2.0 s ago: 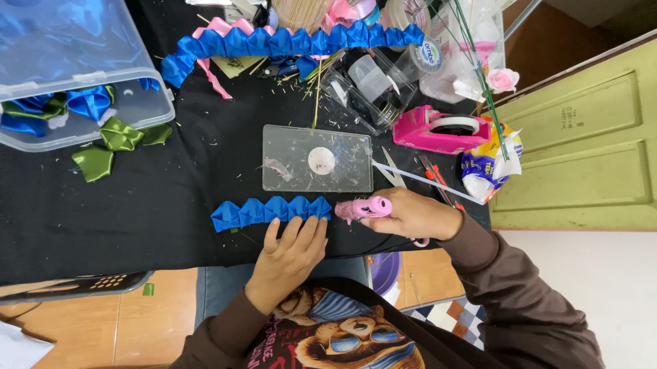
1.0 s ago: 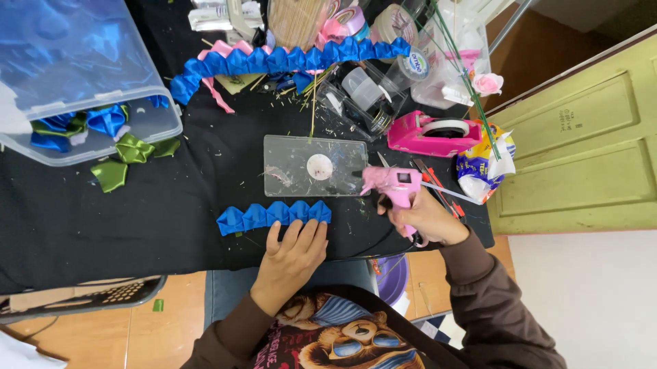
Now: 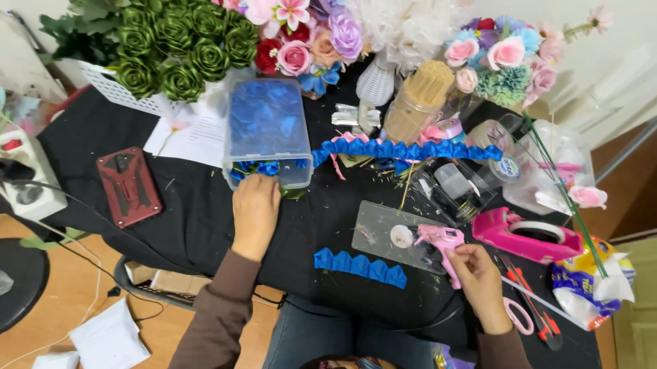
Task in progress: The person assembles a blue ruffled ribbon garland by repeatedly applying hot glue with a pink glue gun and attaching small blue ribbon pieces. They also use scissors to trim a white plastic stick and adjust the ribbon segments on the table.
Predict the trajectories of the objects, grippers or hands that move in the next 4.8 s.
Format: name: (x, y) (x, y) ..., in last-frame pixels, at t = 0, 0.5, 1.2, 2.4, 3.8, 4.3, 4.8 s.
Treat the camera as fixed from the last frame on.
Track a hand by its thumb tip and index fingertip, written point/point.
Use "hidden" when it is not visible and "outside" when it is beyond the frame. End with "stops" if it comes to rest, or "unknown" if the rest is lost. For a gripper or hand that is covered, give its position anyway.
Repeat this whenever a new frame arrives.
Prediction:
folded blue ribbon petal: (267, 168) (315, 224) (418, 345) (409, 279) (403, 274) stops
left hand: (274, 184)/(274, 184) (270, 176)/(267, 179) (411, 356)/(415, 355) (386, 311)/(384, 285) (399, 317)/(385, 287) (399, 319)/(389, 287) (404, 320)/(389, 287)
right hand: (449, 254)/(455, 256) (443, 261)/(453, 261) (412, 350)/(400, 321) (404, 290)/(408, 273) (400, 284)/(398, 274) stops

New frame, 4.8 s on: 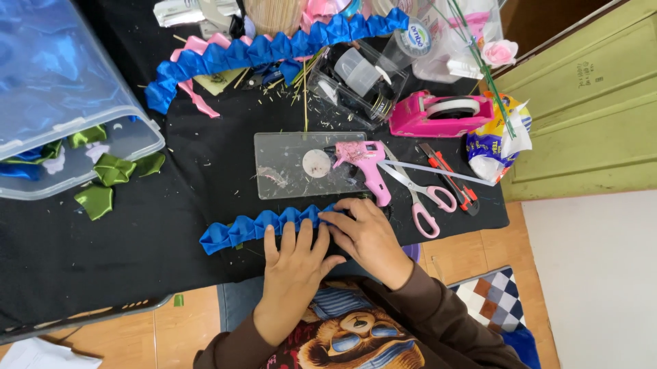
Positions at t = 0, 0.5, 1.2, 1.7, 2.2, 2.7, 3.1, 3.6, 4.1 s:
left hand: (344, 256)/(318, 230) (347, 254)/(320, 229) (344, 253)/(324, 229) (337, 250)/(315, 238) (323, 250)/(305, 235) (323, 251)/(305, 235) (243, 242)/(234, 225) (33, 133)/(38, 120) (134, 200)/(138, 187)
right hand: (330, 226)/(321, 213) (365, 225)/(350, 214) (361, 238)/(345, 224) (359, 231)/(337, 221) (348, 224)/(327, 219) (349, 225)/(328, 220) (377, 209)/(387, 227) (383, 211)/(379, 214) (357, 225)/(362, 232)

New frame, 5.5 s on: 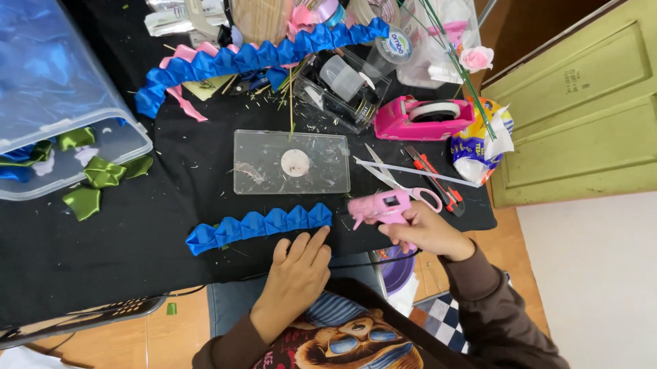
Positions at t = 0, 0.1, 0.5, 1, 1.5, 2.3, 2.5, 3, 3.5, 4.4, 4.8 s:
pink hot glue gun: (383, 207) (380, 209) (370, 212) (364, 212) (363, 212) (363, 209) (363, 208) (362, 207) (381, 188) (376, 168) (372, 170)
left hand: (320, 259)/(323, 257) (321, 255)/(322, 257) (318, 256)/(321, 256) (319, 254)/(321, 254) (318, 255)/(320, 256) (319, 255)/(321, 255) (318, 254)/(320, 257) (319, 255)/(321, 256) (320, 255)/(324, 254) (318, 252)/(332, 242) (321, 247)/(335, 247)
right hand: (382, 231)/(390, 239) (380, 230)/(393, 235) (378, 227)/(354, 214) (373, 228)/(353, 214) (371, 226)/(348, 219) (374, 226)/(370, 216) (373, 224)/(366, 214) (374, 223)/(372, 214) (372, 210)/(367, 182) (382, 182)/(395, 149) (381, 184)/(386, 157)

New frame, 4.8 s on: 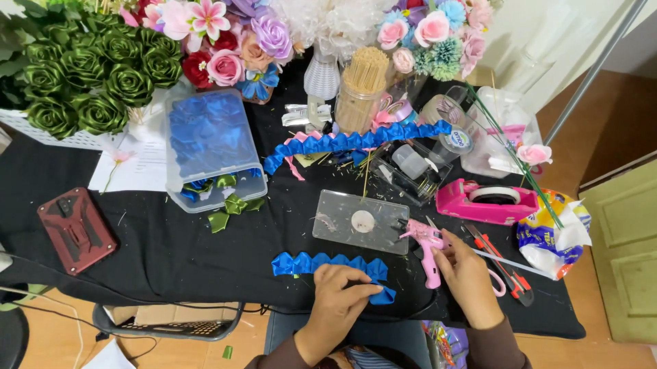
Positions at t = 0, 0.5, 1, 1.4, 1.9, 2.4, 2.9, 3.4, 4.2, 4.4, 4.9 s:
short blue ribbon garland: (328, 262) (328, 262) (328, 262) (328, 262) (330, 264) (331, 268) (332, 267) (344, 250) (321, 259) (303, 257) (284, 257)
folded blue ribbon petal: (377, 270) (377, 270) (377, 270) (377, 270) (377, 270) (377, 270) (376, 265) (372, 254) (342, 262) (342, 258) (328, 259)
folded blue ribbon petal: (383, 296) (389, 297) (395, 303) (420, 280) (418, 272) (419, 269) (420, 271) (426, 272) (414, 279) (389, 278) (366, 270)
left hand: (371, 289)/(382, 289) (378, 289)/(388, 289) (388, 292)/(395, 299) (348, 281)/(346, 255) (322, 272)/(324, 255) (320, 278)/(326, 258) (327, 274)/(339, 253) (359, 258)/(365, 237) (328, 269)/(336, 245) (288, 259)/(292, 238) (286, 262)/(290, 242)
right hand: (435, 253)/(442, 231) (435, 257)/(442, 240) (403, 297)/(393, 273) (430, 284)/(424, 257) (430, 275)/(424, 253) (427, 269)/(424, 259) (429, 271)/(426, 261) (435, 272)/(432, 261) (422, 275)/(424, 261) (396, 277)/(394, 268) (373, 270)/(367, 260)

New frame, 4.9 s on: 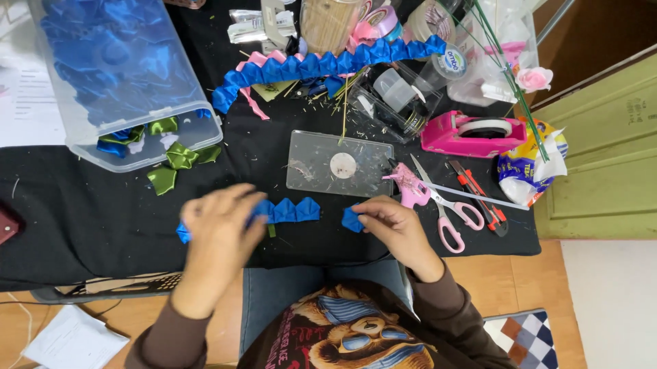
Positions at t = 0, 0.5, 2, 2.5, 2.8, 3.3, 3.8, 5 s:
short blue ribbon garland: (257, 213) (258, 230) (280, 224) stops
folded blue ribbon petal: (308, 210) (322, 216) (332, 222) stops
left hand: (260, 219)/(262, 197) (316, 233)/(320, 218) (339, 257)/(335, 255) (342, 250)/(340, 238) (346, 249)/(341, 233) (343, 250)/(334, 242) (334, 249)/(327, 234) (327, 251)/(311, 251)
right hand: (361, 219)/(353, 208) (365, 224)/(358, 211) (366, 231)/(357, 217) (358, 231)/(350, 220) (356, 232)/(347, 219) (350, 229)/(344, 218) (351, 236)/(343, 227) (450, 221)/(464, 211)

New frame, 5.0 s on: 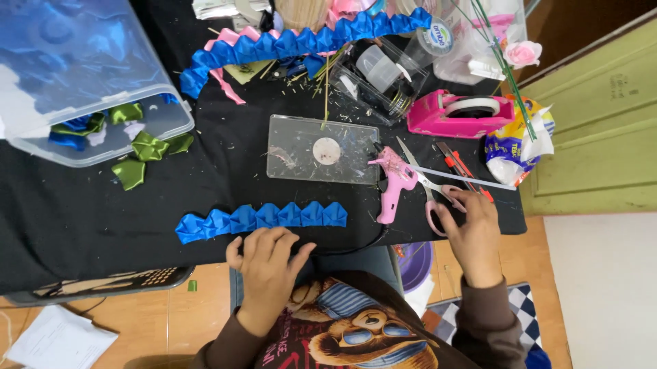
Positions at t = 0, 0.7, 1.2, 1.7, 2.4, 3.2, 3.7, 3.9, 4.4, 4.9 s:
pink-handled scissors: (425, 181) (428, 188) (456, 201) (485, 223) (399, 244) (390, 233) (389, 229) (389, 226) (422, 222) (461, 179)
left hand: (311, 242)/(294, 243) (307, 240)/(309, 239) (308, 236)/(312, 236) (309, 236)/(311, 236) (311, 241)/(317, 245) (311, 242)/(316, 246) (311, 243)/(318, 244) (311, 243)/(317, 245) (282, 251)/(286, 249) (283, 212)/(284, 206)
right hand: (437, 206)/(451, 195) (438, 222)/(455, 204) (469, 234)/(478, 221) (509, 255)/(506, 227) (426, 259)/(423, 262) (414, 249)/(428, 244) (412, 242)/(430, 232) (418, 231)/(432, 226) (453, 242)/(440, 242) (453, 217)/(473, 208)

